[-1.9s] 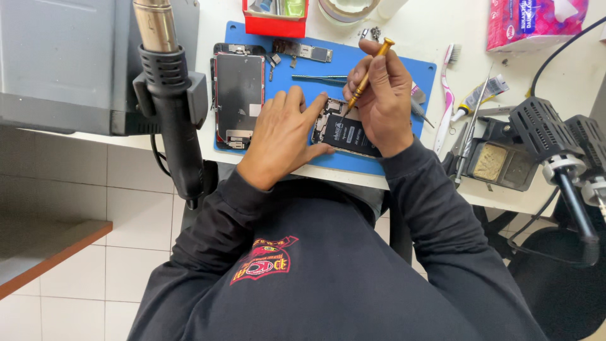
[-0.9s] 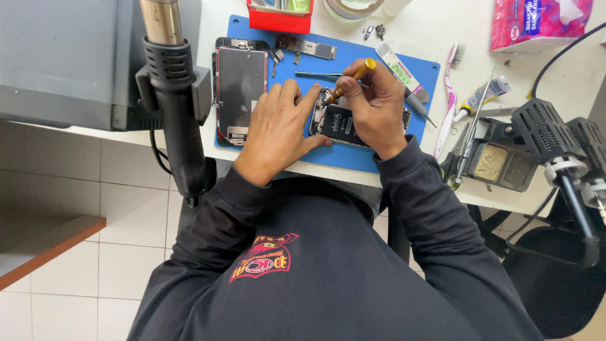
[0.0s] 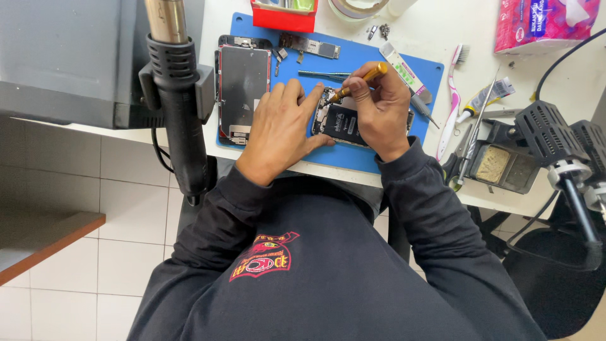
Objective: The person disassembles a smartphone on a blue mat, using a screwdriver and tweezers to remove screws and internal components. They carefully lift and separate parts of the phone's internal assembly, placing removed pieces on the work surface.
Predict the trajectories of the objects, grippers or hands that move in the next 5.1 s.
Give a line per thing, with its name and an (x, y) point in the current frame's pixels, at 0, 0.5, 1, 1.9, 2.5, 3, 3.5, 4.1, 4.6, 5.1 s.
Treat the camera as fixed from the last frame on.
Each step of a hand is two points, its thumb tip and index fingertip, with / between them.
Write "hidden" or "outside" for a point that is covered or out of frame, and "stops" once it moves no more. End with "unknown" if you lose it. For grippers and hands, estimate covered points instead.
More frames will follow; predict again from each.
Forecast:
gold precision screwdriver: (354, 86) (356, 98) (354, 98) (348, 100) (336, 102) hidden hidden hidden hidden (337, 101)
left hand: (332, 143)/(322, 90) (329, 142)/(323, 85) (328, 137)/(323, 86) (328, 138)/(322, 87) (327, 138)/(323, 88) (329, 137)/(322, 86) (326, 134)/(321, 87) (328, 120)/(339, 99) (320, 129)/(321, 103) (319, 136)/(325, 101)
right hand: (351, 77)/(355, 78) (347, 94)/(350, 88) (345, 97)/(349, 91) (334, 102)/(343, 95) (320, 111)/(337, 92) (322, 108)/(320, 96) (317, 115)/(317, 99) (337, 103)/(325, 91) (325, 110)/(321, 88) (332, 106)/(327, 80)

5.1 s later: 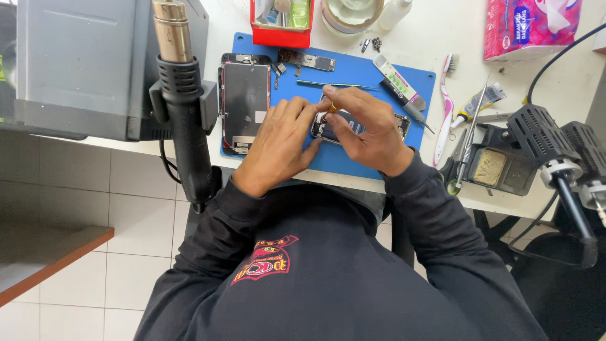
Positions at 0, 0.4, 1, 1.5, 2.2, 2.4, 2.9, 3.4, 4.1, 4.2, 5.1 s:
gold precision screwdriver: (331, 108) (333, 110) (331, 107) (342, 99) (368, 77) (368, 77) (368, 79) (344, 105) hidden hidden hidden
left hand: (317, 143)/(322, 110) (319, 139)/(319, 111) (318, 139)/(321, 110) (317, 140)/(321, 110) (329, 117)/(321, 115) (328, 108)/(325, 113) (325, 97)/(330, 95) (317, 142)/(322, 106) (317, 142)/(319, 112) (315, 139)/(320, 108) (317, 138)/(317, 114)
right hand: (327, 114)/(321, 89) (323, 116)/(322, 85) (320, 121)/(325, 88) (335, 111)/(344, 72) (370, 67)/(395, 38) (369, 68)/(394, 39) (369, 70)/(396, 41) (334, 111)/(351, 80) (315, 126)/(311, 113) (309, 134)/(302, 126) (313, 132)/(305, 116)

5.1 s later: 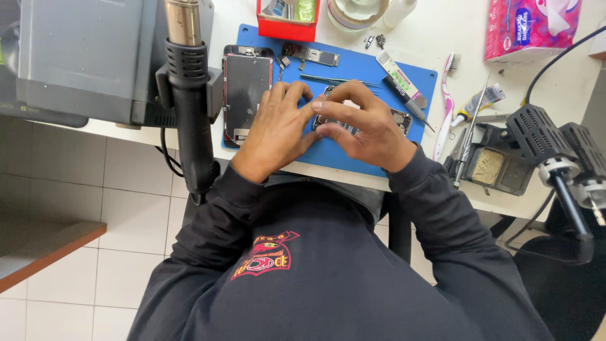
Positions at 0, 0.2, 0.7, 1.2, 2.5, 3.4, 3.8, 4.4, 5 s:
left hand: (320, 132)/(321, 108) (321, 127)/(328, 112) (310, 132)/(320, 113) (317, 139)/(317, 115) (332, 118)/(332, 114) (320, 127)/(322, 118) (320, 119)/(315, 119) (302, 106)/(316, 100) (326, 120)/(320, 118)
right hand: (319, 123)/(312, 107) (324, 119)/(317, 103) (325, 113)/(315, 98) (322, 120)/(314, 98) (391, 72)/(408, 40) (392, 73)/(405, 48) stops

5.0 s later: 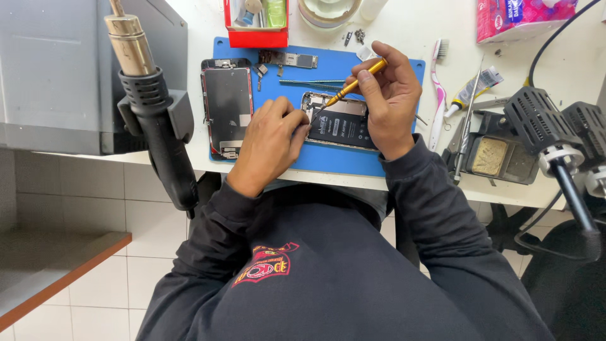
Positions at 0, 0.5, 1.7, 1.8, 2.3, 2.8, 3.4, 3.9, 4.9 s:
gold precision screwdriver: (351, 87) (351, 86) (401, 87) (401, 88) (402, 88) (400, 88) (421, 81) (380, 115) (335, 137)
black phone battery: (342, 128) (342, 128) (342, 128) (342, 128) (350, 128) (350, 132) (352, 132) (344, 137) (322, 139)
left hand: (308, 126)/(302, 125) (299, 118)/(297, 119) (331, 147)/(315, 113) (331, 147)/(316, 112) (331, 147)/(314, 114) (333, 144)/(313, 120) (329, 130)/(318, 119) (324, 138)/(326, 125) (321, 142)/(318, 85)
right hand: (363, 73)/(372, 47) (363, 72)/(371, 48) (418, 67)/(436, 43) (419, 67)/(436, 44) (421, 69)/(441, 45) (417, 69)/(440, 44) (441, 61)/(459, 37) (364, 132)/(364, 106) (336, 137)/(345, 140)

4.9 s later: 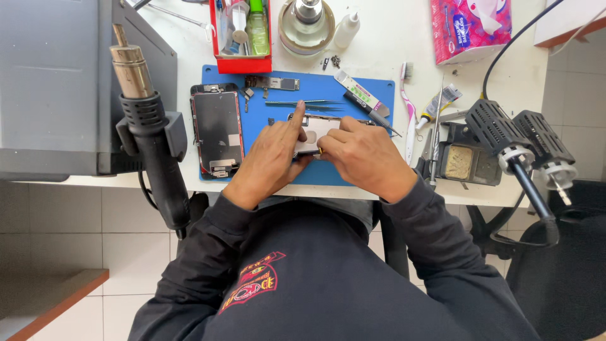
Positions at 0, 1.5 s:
gold precision screwdriver: (321, 151) (395, 115)
opened smartphone chassis: (329, 135) (348, 142)
black phone battery: (309, 153) (345, 98)
left hand: (308, 156)/(303, 103) (306, 91)/(316, 71)
right hand: (323, 150)/(331, 152) (367, 124)/(390, 94)

